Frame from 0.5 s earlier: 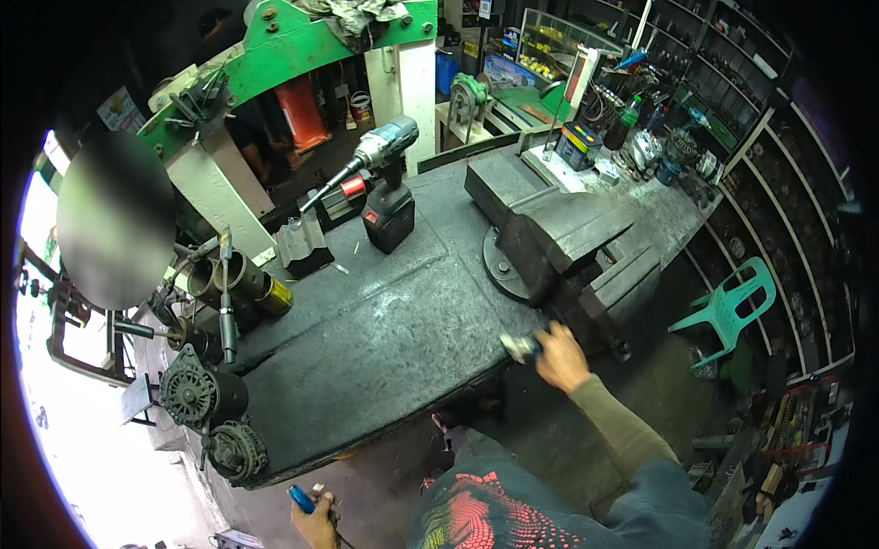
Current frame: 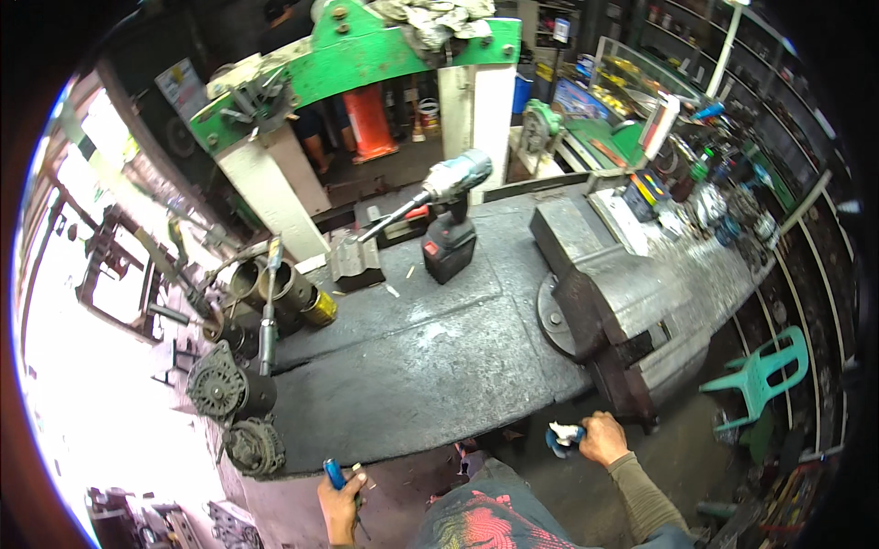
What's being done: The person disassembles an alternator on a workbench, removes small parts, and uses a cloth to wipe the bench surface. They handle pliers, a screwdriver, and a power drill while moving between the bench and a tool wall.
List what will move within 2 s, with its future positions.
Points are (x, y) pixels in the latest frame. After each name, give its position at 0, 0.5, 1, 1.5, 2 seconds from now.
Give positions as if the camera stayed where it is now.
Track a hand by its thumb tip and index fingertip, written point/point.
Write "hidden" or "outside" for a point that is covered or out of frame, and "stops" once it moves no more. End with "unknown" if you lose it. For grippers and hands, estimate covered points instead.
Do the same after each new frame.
blue and white cloth: (564, 438) (516, 363) (517, 364) (513, 366) (578, 486)
blue-handled screwdriver: (342, 487) (368, 422) (303, 351) (327, 414) (438, 451)
small red matchbox-like box: (363, 476) (391, 403) (321, 352) (312, 337) (312, 337)
left hand: (365, 472)/(355, 473) (381, 404)/(374, 403) (326, 352)/(308, 358) (302, 389)/(320, 393) (443, 442)/(452, 442)
right hand: (583, 435)/(582, 425) (532, 382)/(529, 362) (524, 388)/(523, 369) (522, 386)/(516, 370) (584, 502)/(588, 489)

